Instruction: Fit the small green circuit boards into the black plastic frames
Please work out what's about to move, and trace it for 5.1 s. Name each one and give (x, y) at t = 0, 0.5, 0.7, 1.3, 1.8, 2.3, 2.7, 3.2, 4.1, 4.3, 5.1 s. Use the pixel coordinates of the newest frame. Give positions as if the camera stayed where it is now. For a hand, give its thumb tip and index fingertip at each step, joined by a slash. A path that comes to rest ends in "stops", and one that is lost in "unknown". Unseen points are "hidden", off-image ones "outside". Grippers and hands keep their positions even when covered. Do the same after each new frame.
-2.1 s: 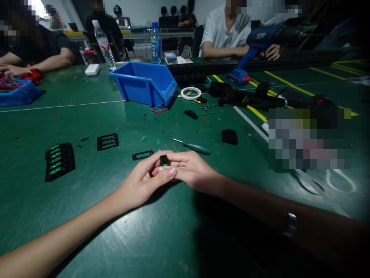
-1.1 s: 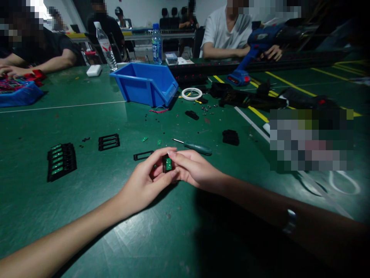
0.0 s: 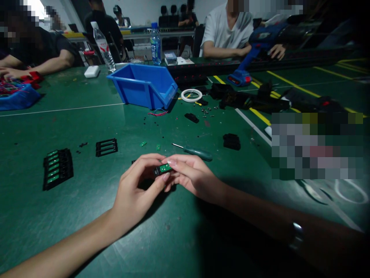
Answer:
black module with green circuit board: (164, 168) (164, 171) (165, 171) (167, 178) (168, 175) (166, 173) (165, 174) (166, 173) (164, 176) (165, 171) (161, 176)
left hand: (166, 176)/(165, 166) (164, 177)/(163, 174) (165, 177)/(165, 174) (165, 175)/(164, 170) (173, 186)/(172, 164) (172, 187)/(172, 161) (170, 186)/(172, 162) (169, 184)/(174, 163) (169, 185)/(173, 165) (173, 190)/(171, 158) (174, 190)/(178, 167)
right hand: (167, 163)/(160, 169) (167, 162)/(160, 168) (167, 161)/(158, 167) (169, 163)/(162, 169) (167, 165)/(164, 168) (160, 179)/(163, 171) (161, 182)/(159, 176) (161, 183)/(153, 171) (162, 186)/(153, 179) (161, 183)/(153, 178) (157, 188)/(156, 186)

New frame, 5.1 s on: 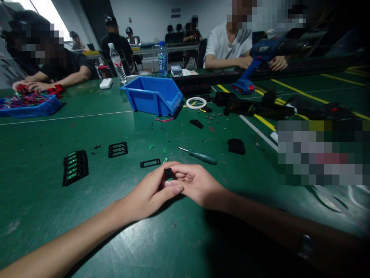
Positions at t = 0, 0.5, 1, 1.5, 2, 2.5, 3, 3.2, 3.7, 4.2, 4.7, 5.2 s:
black module with green circuit board: (169, 175) (169, 173) (168, 172) (168, 172) (169, 171) (171, 175) (173, 175) (171, 179) (171, 177) (170, 167) (165, 165) (164, 165)
left hand: (180, 188)/(185, 168) (180, 183)/(185, 166) (179, 181)/(185, 165) (180, 182)/(185, 167) (183, 189)/(178, 154) (180, 186)/(181, 160) (180, 186)/(180, 156) (178, 185)/(181, 158) (177, 184)/(178, 155) (171, 173)/(177, 157) (167, 170)/(172, 158) (169, 168)/(173, 155)
right hand: (165, 185)/(164, 184) (167, 183)/(163, 183) (167, 181)/(165, 183) (168, 181)/(167, 185) (165, 177)/(160, 179) (173, 164)/(169, 183) (173, 165)/(172, 183) (170, 173)/(169, 183) (170, 170)/(167, 178) (175, 161)/(171, 173) (182, 156)/(175, 161) (182, 157)/(172, 161)

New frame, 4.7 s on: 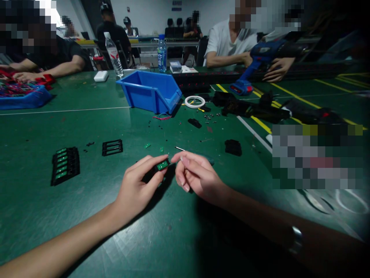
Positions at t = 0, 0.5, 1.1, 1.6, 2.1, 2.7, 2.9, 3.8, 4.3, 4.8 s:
black module with green circuit board: (162, 165) (161, 165) (162, 165) (160, 166) (163, 178) (166, 177) (166, 176) (170, 166) (183, 165) (170, 166)
black plastic frame: (113, 152) (113, 152) (113, 152) (113, 152) (113, 152) (113, 152) (113, 152) (114, 157) (118, 159) (119, 161)
left hand: (164, 170)/(170, 158) (166, 169)/(170, 155) (166, 169)/(171, 155) (166, 171)/(169, 158) (169, 183)/(173, 173) (172, 183)/(174, 173) (171, 182)/(176, 168) (121, 159)/(122, 154) (125, 162)/(125, 157) (127, 162)/(128, 156)
right hand: (181, 157)/(173, 162) (180, 158)/(169, 161) (182, 156)/(170, 161) (183, 152)/(169, 152) (174, 164)/(164, 166) (169, 173)/(164, 169) (167, 174)/(163, 169) (175, 156)/(168, 161) (180, 155)/(176, 165) (177, 161)/(168, 159)

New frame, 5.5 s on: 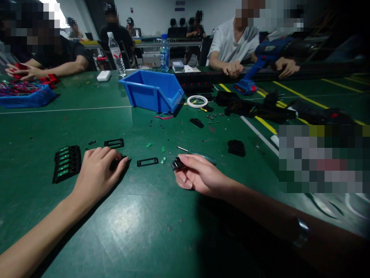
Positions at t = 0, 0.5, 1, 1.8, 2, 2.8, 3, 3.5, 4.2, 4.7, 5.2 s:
black module with green circuit board: (178, 164) (178, 157) (184, 150) (181, 155) (181, 155) (181, 155) (180, 156) (169, 164) (170, 171) (173, 173) (177, 168)
black plastic frame: (116, 163) hidden hidden (118, 171) (118, 168) (120, 167) stops
left hand: (128, 161)/(121, 162) (119, 160)/(110, 171) (120, 166)/(121, 165) (124, 174)/(124, 167) (121, 172)/(124, 164) (124, 170)/(125, 160) stops
right hand: (178, 156)/(179, 170) (179, 151)/(170, 154) (183, 147)/(179, 154) (181, 147)/(180, 160) (181, 148)/(179, 160) (181, 148)/(179, 161) (180, 150)/(179, 161) (171, 170)/(169, 162) (174, 176)/(166, 167) (179, 176)/(170, 169) (184, 171)/(175, 165)

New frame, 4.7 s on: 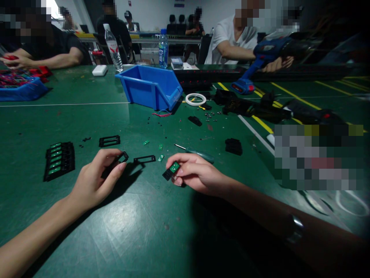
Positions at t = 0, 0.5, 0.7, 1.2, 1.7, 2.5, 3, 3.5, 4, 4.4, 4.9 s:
black module with green circuit board: (171, 171) (176, 166) (178, 160) (175, 161) (173, 163) (170, 174) (169, 176) (168, 177) (167, 172) (167, 170) (163, 172)
left hand: (124, 167)/(122, 156) (123, 167)/(121, 156) (123, 167)/(122, 156) (124, 166)/(121, 155) (124, 166)/(122, 156) (124, 167)/(122, 157) (127, 170)/(125, 160) (127, 170)/(127, 161) (126, 171)/(126, 160) (128, 171)/(131, 157) (125, 170)/(131, 153)
right hand: (177, 173)/(168, 167) (182, 169)/(173, 163) (185, 164)/(180, 161) (181, 163)/(180, 161) (173, 167)/(172, 161) (162, 184)/(165, 171) (161, 186)/(164, 173) (161, 188)/(163, 173) (163, 177)/(164, 176) (162, 177)/(164, 167) (161, 181)/(161, 170)

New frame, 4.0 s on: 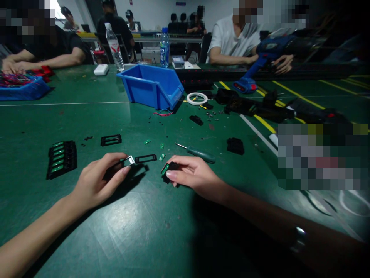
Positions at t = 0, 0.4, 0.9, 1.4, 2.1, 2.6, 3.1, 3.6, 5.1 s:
black module with green circuit board: (168, 171) (168, 168) (164, 171) (162, 169) (161, 170) (161, 171) (161, 171) (159, 172) (164, 169)
black plastic frame: (123, 164) (123, 163) (124, 160) (125, 158) (126, 160) (129, 163) (131, 165) (128, 165) (157, 161)
left hand: (127, 169)/(128, 159) (129, 170)/(132, 156) (126, 168)/(133, 152) (126, 167)/(132, 149) (128, 170)/(125, 155) (130, 171)/(124, 160) (132, 173)/(127, 163) (129, 171)/(128, 162) (158, 167)/(155, 163)
right hand: (165, 176)/(166, 175) (163, 176)/(166, 166) (162, 180)/(162, 168) (163, 177)/(159, 170) (163, 178)/(159, 168) (162, 181)/(158, 170) (162, 181)/(158, 171) (160, 182)/(157, 172) (163, 174)/(160, 170)

